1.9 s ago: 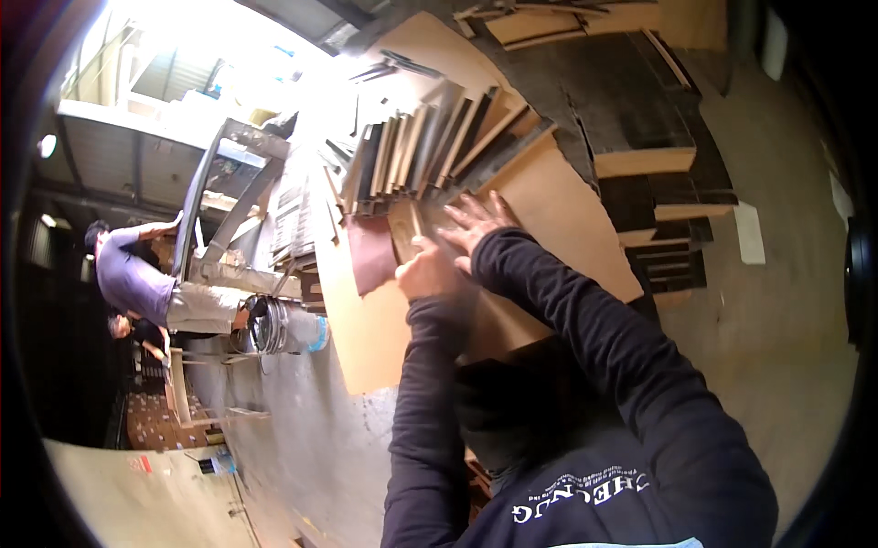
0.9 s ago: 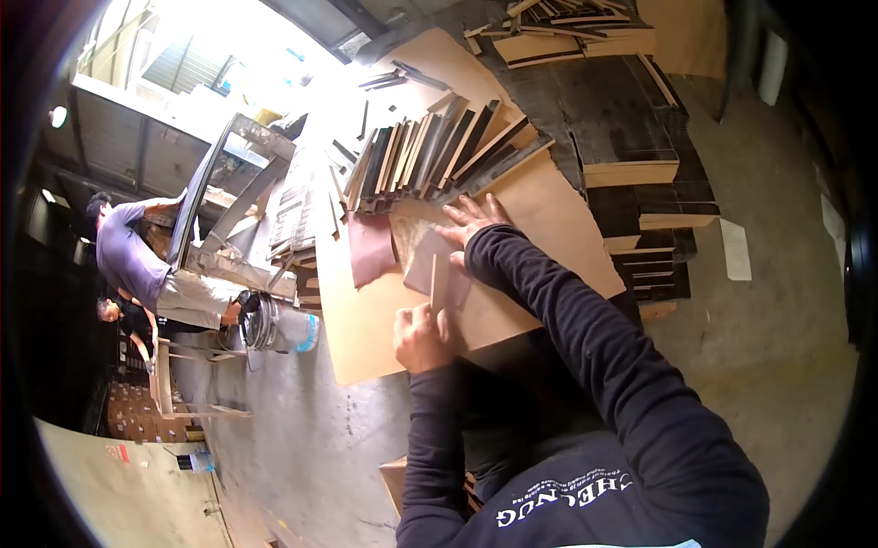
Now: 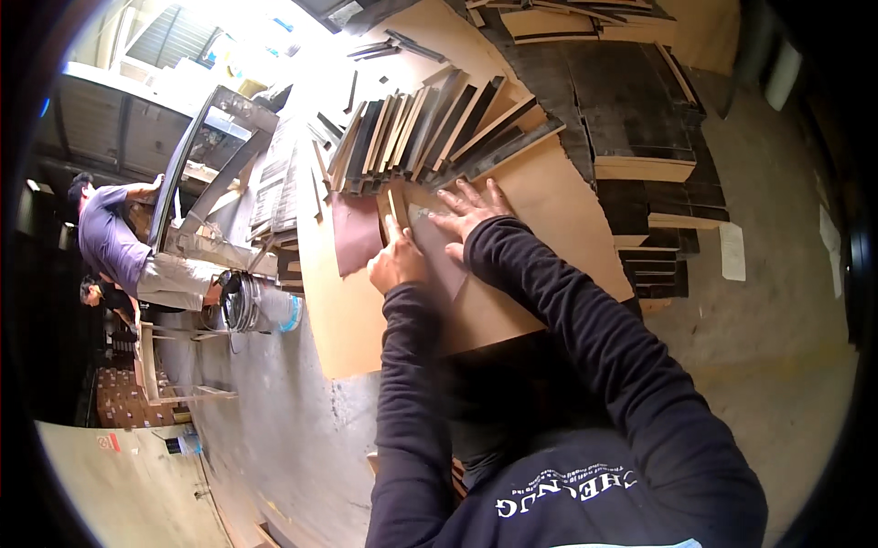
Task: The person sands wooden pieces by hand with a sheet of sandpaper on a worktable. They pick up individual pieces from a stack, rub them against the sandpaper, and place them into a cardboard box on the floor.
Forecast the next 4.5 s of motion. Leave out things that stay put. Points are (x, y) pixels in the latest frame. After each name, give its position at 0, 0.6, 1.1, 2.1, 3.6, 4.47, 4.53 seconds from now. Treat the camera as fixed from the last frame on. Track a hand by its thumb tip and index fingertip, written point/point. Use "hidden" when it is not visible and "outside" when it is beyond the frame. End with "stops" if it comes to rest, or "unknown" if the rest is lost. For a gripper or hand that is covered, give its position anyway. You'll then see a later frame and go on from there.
thin wooden strip: (395, 214) (437, 313) hidden hidden hidden hidden hidden
thin wooden strip: (494, 127) (494, 127) (494, 127) (496, 112) (394, 451) stops
left hand: (414, 238)/(396, 223) (442, 316)/(421, 297) (408, 455)/(384, 455) (507, 142)/(490, 134) (402, 457)/(414, 447) stops
right hand: (457, 246)/(443, 213) (465, 239)/(445, 205) (478, 234)/(453, 201) (478, 237)/(473, 203) (506, 130)/(499, 120) (505, 117)/(498, 112) (508, 113)/(500, 108)

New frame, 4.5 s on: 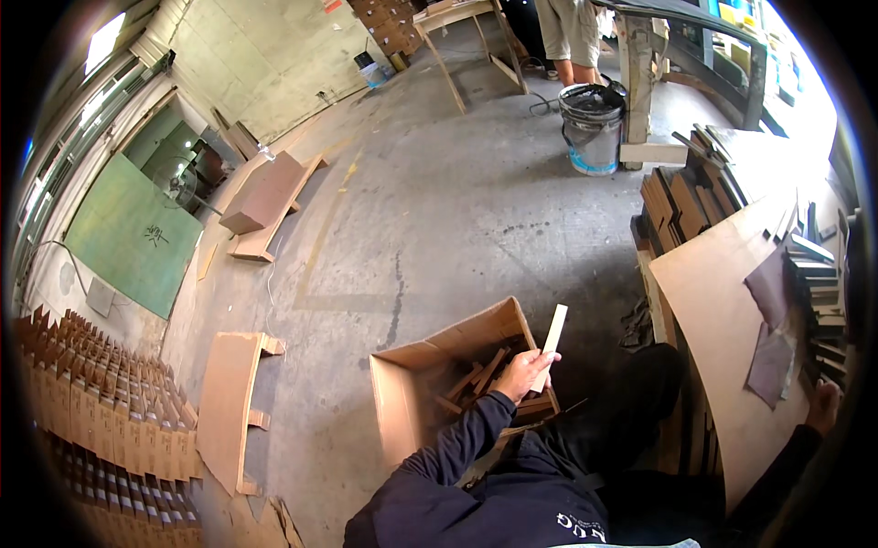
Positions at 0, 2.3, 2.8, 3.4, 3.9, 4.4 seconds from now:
thin wooden strip: (550, 344) (551, 343) (553, 342) (570, 326) (754, 351) (756, 337)
left hand: (552, 354)/(559, 360) (552, 352)/(559, 358) (555, 350)/(561, 357) (562, 337)/(575, 343) (715, 363)/(726, 349) (736, 353)/(749, 330)

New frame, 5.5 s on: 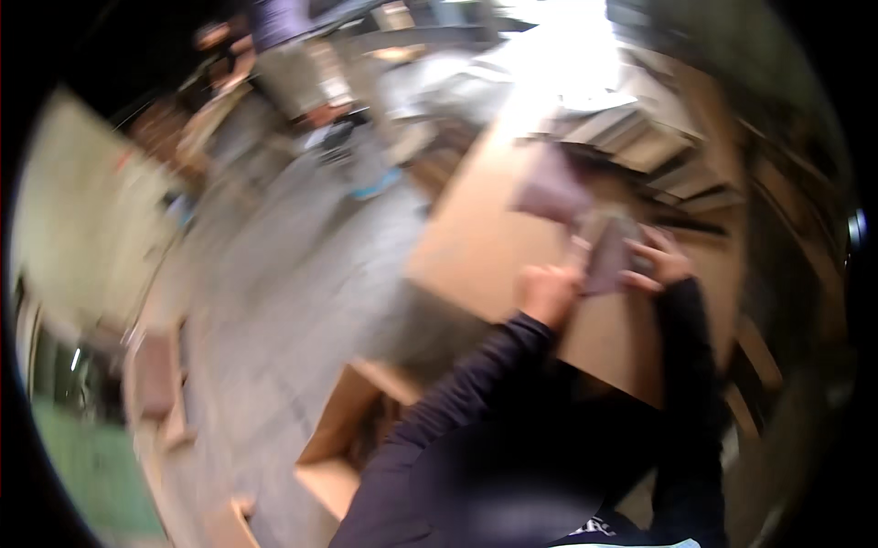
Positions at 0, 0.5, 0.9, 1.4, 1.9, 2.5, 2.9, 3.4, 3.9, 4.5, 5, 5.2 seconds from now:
thin wooden strip: (579, 258) (606, 214) (612, 208) (517, 332) (519, 261) (599, 232) (595, 250) (614, 221) (606, 246) (601, 224) (593, 244) (597, 237)
left hand: (564, 280)/(566, 253) (597, 241)/(599, 213) (594, 234)/(606, 201) (503, 341)/(510, 310) (523, 272)/(524, 257) (587, 252)/(584, 226) (587, 271)/(581, 255) (606, 243)/(599, 229) (586, 275)/(577, 262) (584, 245)/(593, 213) (575, 276)/(584, 236) (587, 264)/(590, 232)

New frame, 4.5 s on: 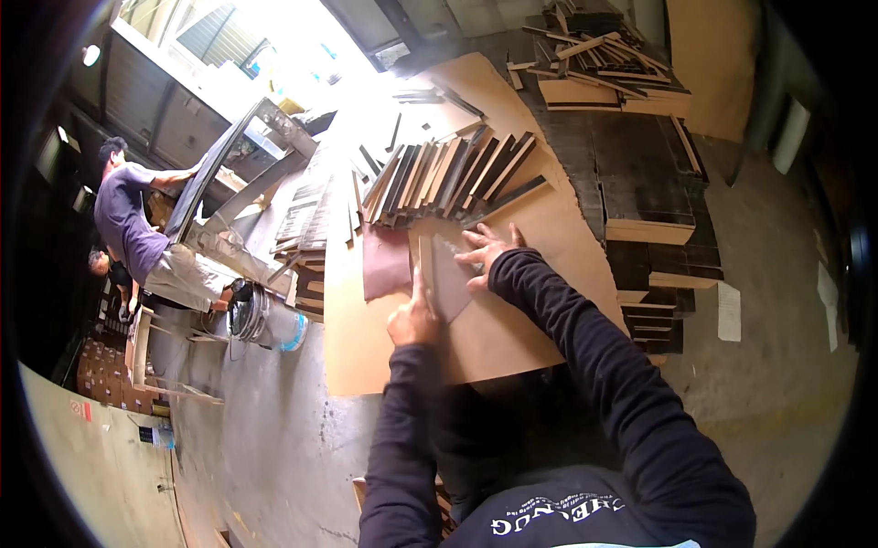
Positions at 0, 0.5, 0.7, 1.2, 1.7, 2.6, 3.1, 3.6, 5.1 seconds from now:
thin wooden strip: (425, 271) (432, 289) (433, 280) (428, 255) (411, 490) hidden hidden hidden hidden
thin wooden strip: (505, 200) (505, 200) (505, 200) (505, 200) (505, 200) (519, 195) (437, 220) (430, 288) (428, 248)
left hand: (426, 296)/(414, 269) (438, 320)/(420, 290) (441, 304)/(426, 282) (436, 275)/(419, 256) (423, 498)/(401, 490) (526, 210)/(512, 187) (440, 235)/(424, 225) (425, 321)/(413, 314) (450, 284)/(444, 261)

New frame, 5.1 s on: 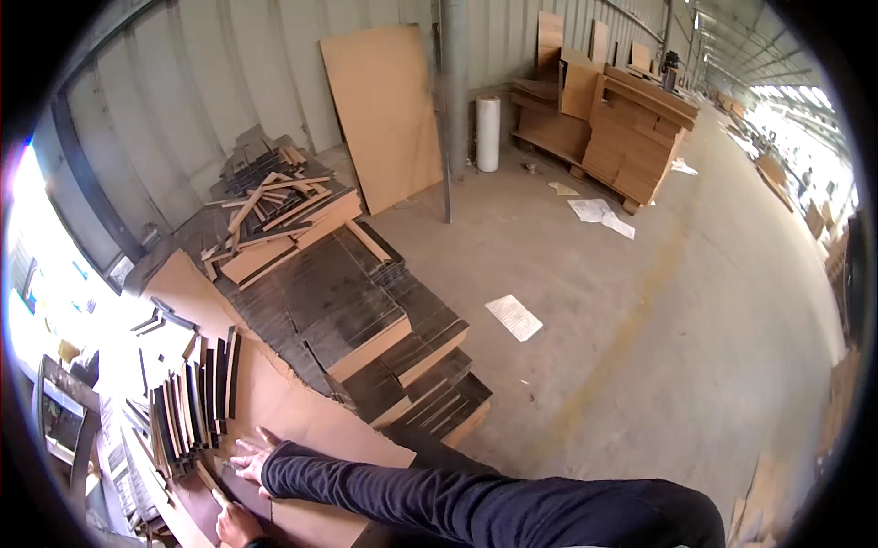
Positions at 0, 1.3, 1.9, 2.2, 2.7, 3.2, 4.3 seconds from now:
thin wooden strip: (213, 485) (245, 488) (279, 521) (281, 523) (253, 520) (252, 505) (220, 473)
left hand: (251, 504)/(233, 488) (268, 511)/(243, 500) (304, 543)/(276, 529) (300, 545)/(287, 547) (277, 537)/(249, 529) (271, 520)/(247, 513) (237, 488)/(220, 484)
right hand: (268, 501)/(243, 479) (276, 483)/(249, 460) (276, 482)/(247, 458) (275, 485)/(245, 460) stops

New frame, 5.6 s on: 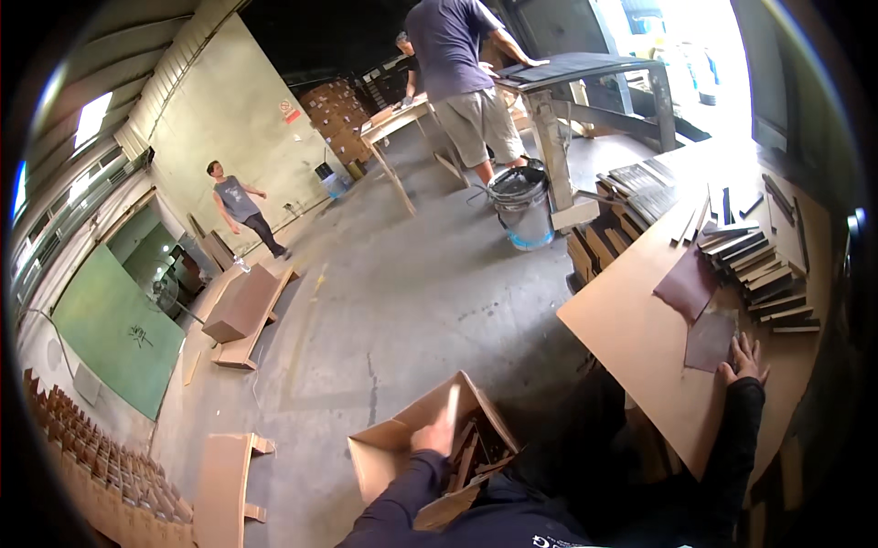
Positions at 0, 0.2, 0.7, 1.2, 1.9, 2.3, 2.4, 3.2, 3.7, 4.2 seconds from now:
thin wooden strip: hidden hidden hidden hidden hidden hidden (748, 270) (691, 326) (661, 347) (680, 335)
reddish sandpaper sheet: (687, 284) (687, 284) (687, 284) (670, 280) (671, 264) stops
left hand: (464, 420)/(457, 403) (497, 386)/(485, 368) (686, 321)/(686, 300) (668, 286)/(667, 278) (714, 291)/(720, 272) (752, 295)/(753, 287) (741, 289)/(739, 284) (675, 348)/(679, 329) (649, 355)/(660, 339) (663, 363)/(671, 342)
right hand: (717, 375)/(730, 341) (717, 372)/(731, 338) (714, 371)/(730, 338) (705, 364)/(720, 336) (707, 367)/(722, 341) (716, 370)/(727, 348) (710, 367)/(722, 342) (712, 383)/(733, 355) (695, 370)/(718, 342) (696, 373)/(714, 348)

